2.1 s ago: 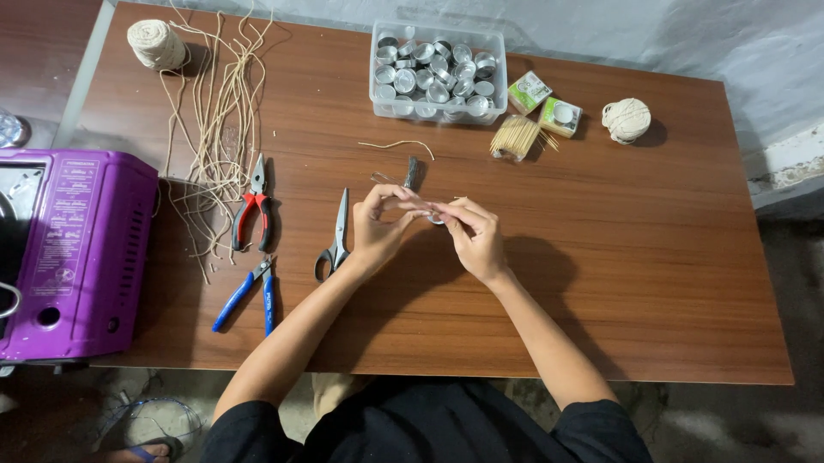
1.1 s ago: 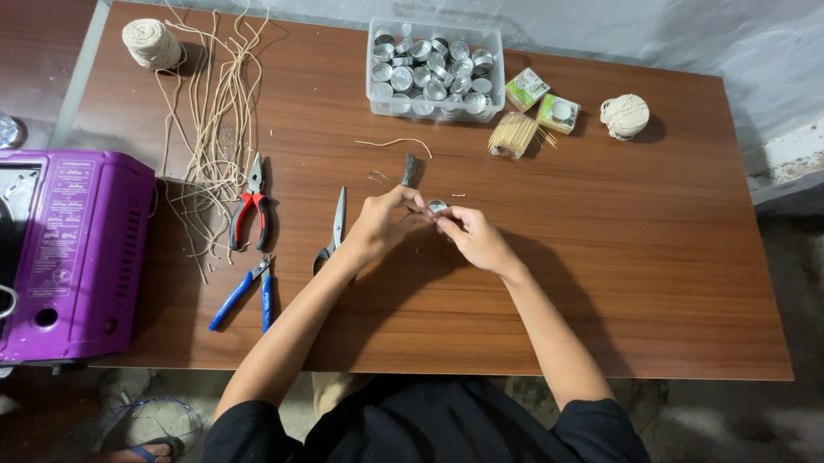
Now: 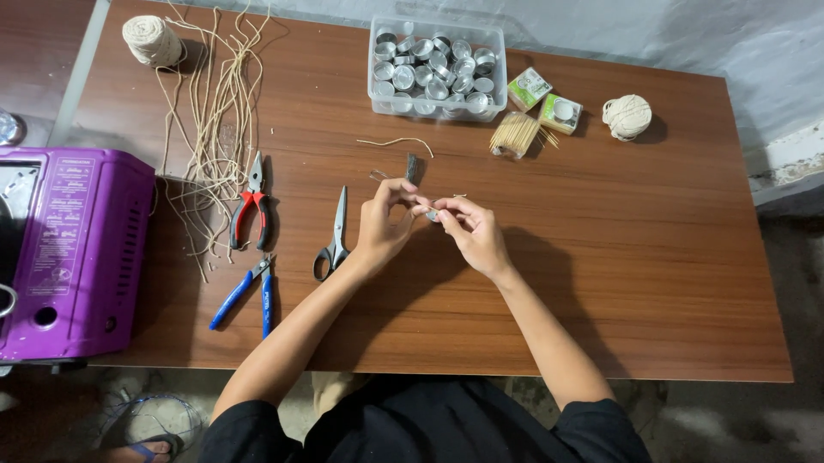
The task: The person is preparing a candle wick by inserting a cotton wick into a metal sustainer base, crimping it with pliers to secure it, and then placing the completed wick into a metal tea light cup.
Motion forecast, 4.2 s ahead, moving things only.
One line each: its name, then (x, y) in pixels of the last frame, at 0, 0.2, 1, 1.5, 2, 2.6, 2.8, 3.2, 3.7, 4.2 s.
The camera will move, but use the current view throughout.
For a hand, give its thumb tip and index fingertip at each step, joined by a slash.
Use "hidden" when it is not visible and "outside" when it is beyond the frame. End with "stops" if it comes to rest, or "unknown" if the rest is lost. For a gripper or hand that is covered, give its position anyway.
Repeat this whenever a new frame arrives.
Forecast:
pair of wooden toothpicks: (429, 208) (431, 209) (436, 217) (436, 218) (438, 218) (440, 219) (445, 233) (444, 233) (436, 202) (448, 221)
left hand: (429, 208)/(413, 189) (432, 212)/(416, 192) (435, 215)/(432, 189) (435, 218)/(437, 213) (434, 220)/(436, 212) (439, 217)/(443, 212) (436, 216)/(438, 212) (434, 211)/(435, 210) (427, 207)/(430, 198) (441, 216)/(442, 211)
right hand: (440, 212)/(433, 206) (439, 212)/(433, 208) (437, 216)/(432, 215) (438, 222)/(430, 220) (438, 224)/(429, 226) (437, 213)/(433, 213) (437, 217)/(432, 215) (440, 214)/(444, 195) (435, 220)/(438, 206) (445, 210)/(445, 210)

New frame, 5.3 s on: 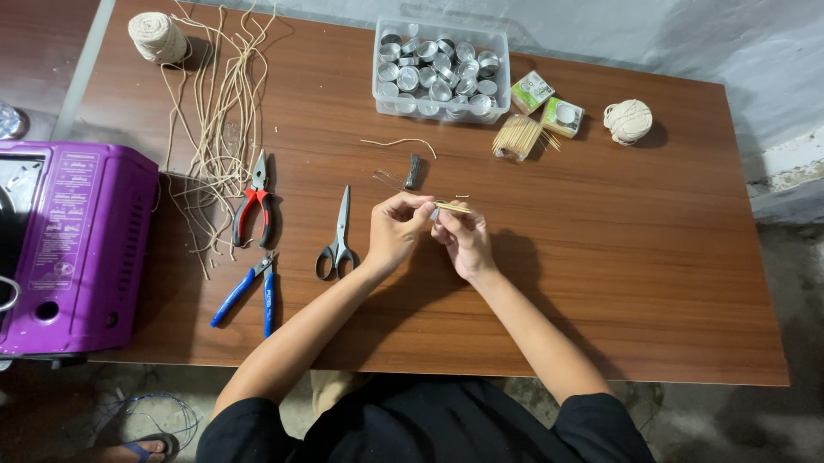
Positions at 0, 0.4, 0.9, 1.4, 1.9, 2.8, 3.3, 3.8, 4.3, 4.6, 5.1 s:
pair of wooden toothpicks: (451, 207) (444, 204) (445, 208) (444, 211) (449, 223) (446, 201) (444, 211) (457, 241) (453, 214) (449, 210) (445, 209)
left hand: (433, 202)/(434, 197) (433, 205)/(431, 197) (443, 215)/(441, 207) (445, 219)/(442, 208) (448, 231)/(445, 224) (436, 205)/(431, 197) (439, 222)/(438, 211) (441, 240)/(442, 233) (435, 216)/(433, 209) stops
right hand: (441, 211)/(443, 218) (430, 214)/(431, 216) (448, 214)/(446, 208) (445, 215)/(447, 207) (446, 217)/(445, 216) (437, 212)/(437, 210) (449, 212)/(447, 213) (449, 234)/(449, 238) (451, 220)/(448, 209) (445, 213)/(448, 196) (445, 212)/(446, 211)

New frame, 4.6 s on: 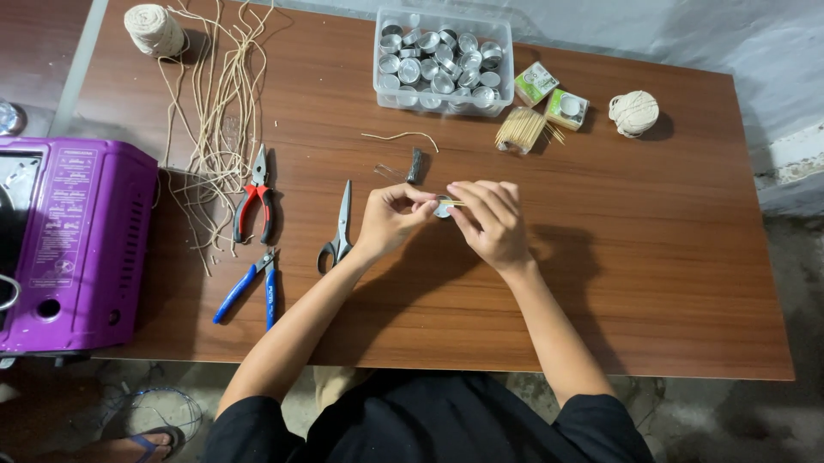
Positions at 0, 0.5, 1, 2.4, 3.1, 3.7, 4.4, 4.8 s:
pair of wooden toothpicks: (451, 203) (447, 203) (446, 205) (459, 212) (448, 208) (452, 215) (456, 228) (457, 222)
left hand: (437, 207)/(435, 197) (442, 209)/(439, 199) (441, 212)/(442, 203) (438, 213)/(434, 210) (437, 211)/(437, 205) (440, 218)/(439, 214) (444, 227)/(438, 227) (442, 222)/(436, 221)
right hand: (447, 207)/(449, 190) (447, 206)/(447, 205) (445, 205)/(445, 205) (446, 212)/(440, 213) (442, 212)/(444, 206) (448, 217)/(445, 213) (454, 229)/(454, 232) (451, 225)/(451, 224)

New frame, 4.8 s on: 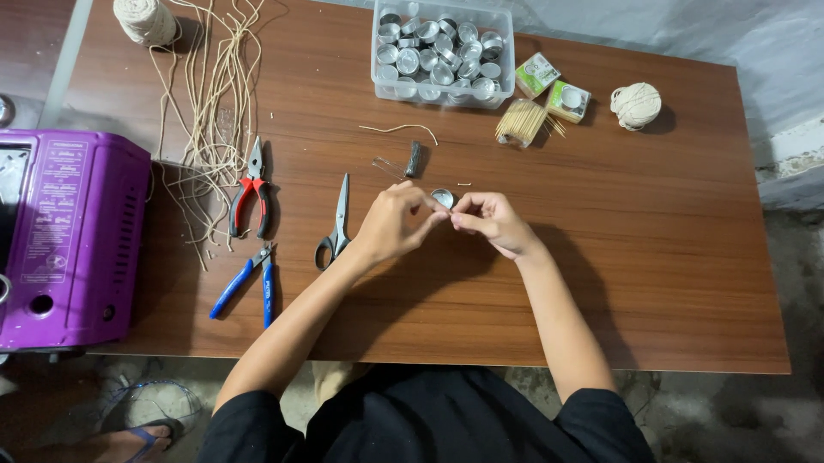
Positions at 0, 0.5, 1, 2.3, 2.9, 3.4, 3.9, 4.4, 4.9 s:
pair of wooden toothpicks: (457, 216) (448, 198) (449, 194) (445, 191) (434, 182) (439, 187) (442, 190) (443, 189) (449, 196)
short cotton wick piece: (463, 183) (463, 183) (463, 183) hidden (465, 181) (457, 192) (456, 194) (453, 194) (450, 197)
left hand: (443, 217)/(437, 215) (433, 204)/(434, 198) (435, 196)/(436, 193) (440, 200)/(436, 179) (419, 176)/(418, 170) (422, 180)/(423, 176) (430, 181)/(430, 180) (433, 184)/(435, 184) (442, 193)/(444, 193)
right hand: (452, 219)/(451, 218) (457, 199)/(453, 200) (451, 198)/(450, 200) (450, 192)/(448, 192) (471, 183)/(472, 182) (461, 192)/(459, 195) (458, 194)/(459, 194) stops

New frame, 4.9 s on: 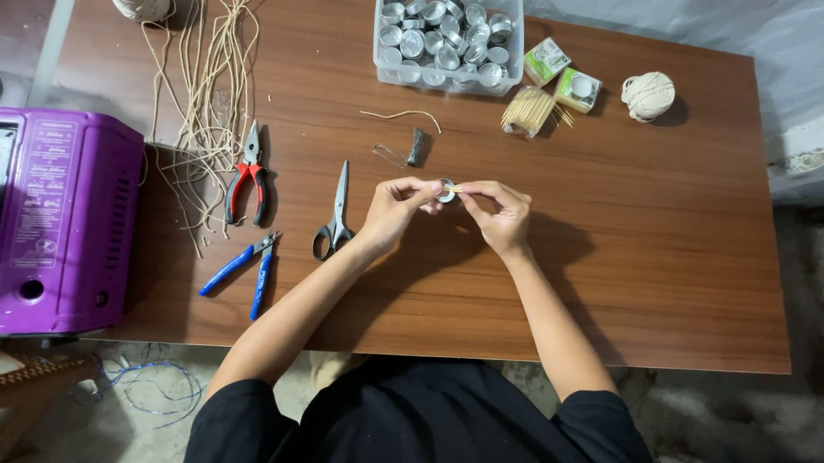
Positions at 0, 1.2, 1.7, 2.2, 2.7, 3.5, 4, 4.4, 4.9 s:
right hand: (458, 192)/(462, 190) (454, 200)/(457, 199) (449, 203)/(452, 204) (454, 195)/(460, 190) (453, 195)/(455, 194) stops

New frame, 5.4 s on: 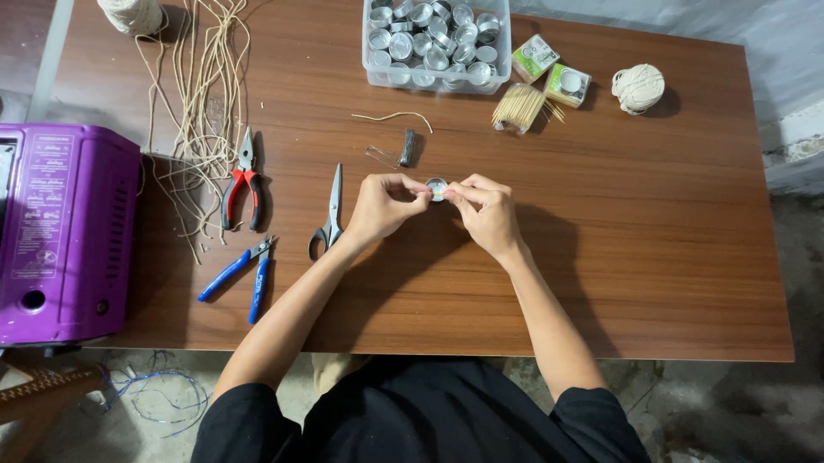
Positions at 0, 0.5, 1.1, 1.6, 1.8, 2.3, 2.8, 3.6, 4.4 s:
left hand: (432, 199)/(431, 188) (426, 191)/(430, 186) (426, 190)/(427, 186) (425, 189)/(426, 188) (427, 188)/(427, 187) (426, 188)/(421, 189) stops

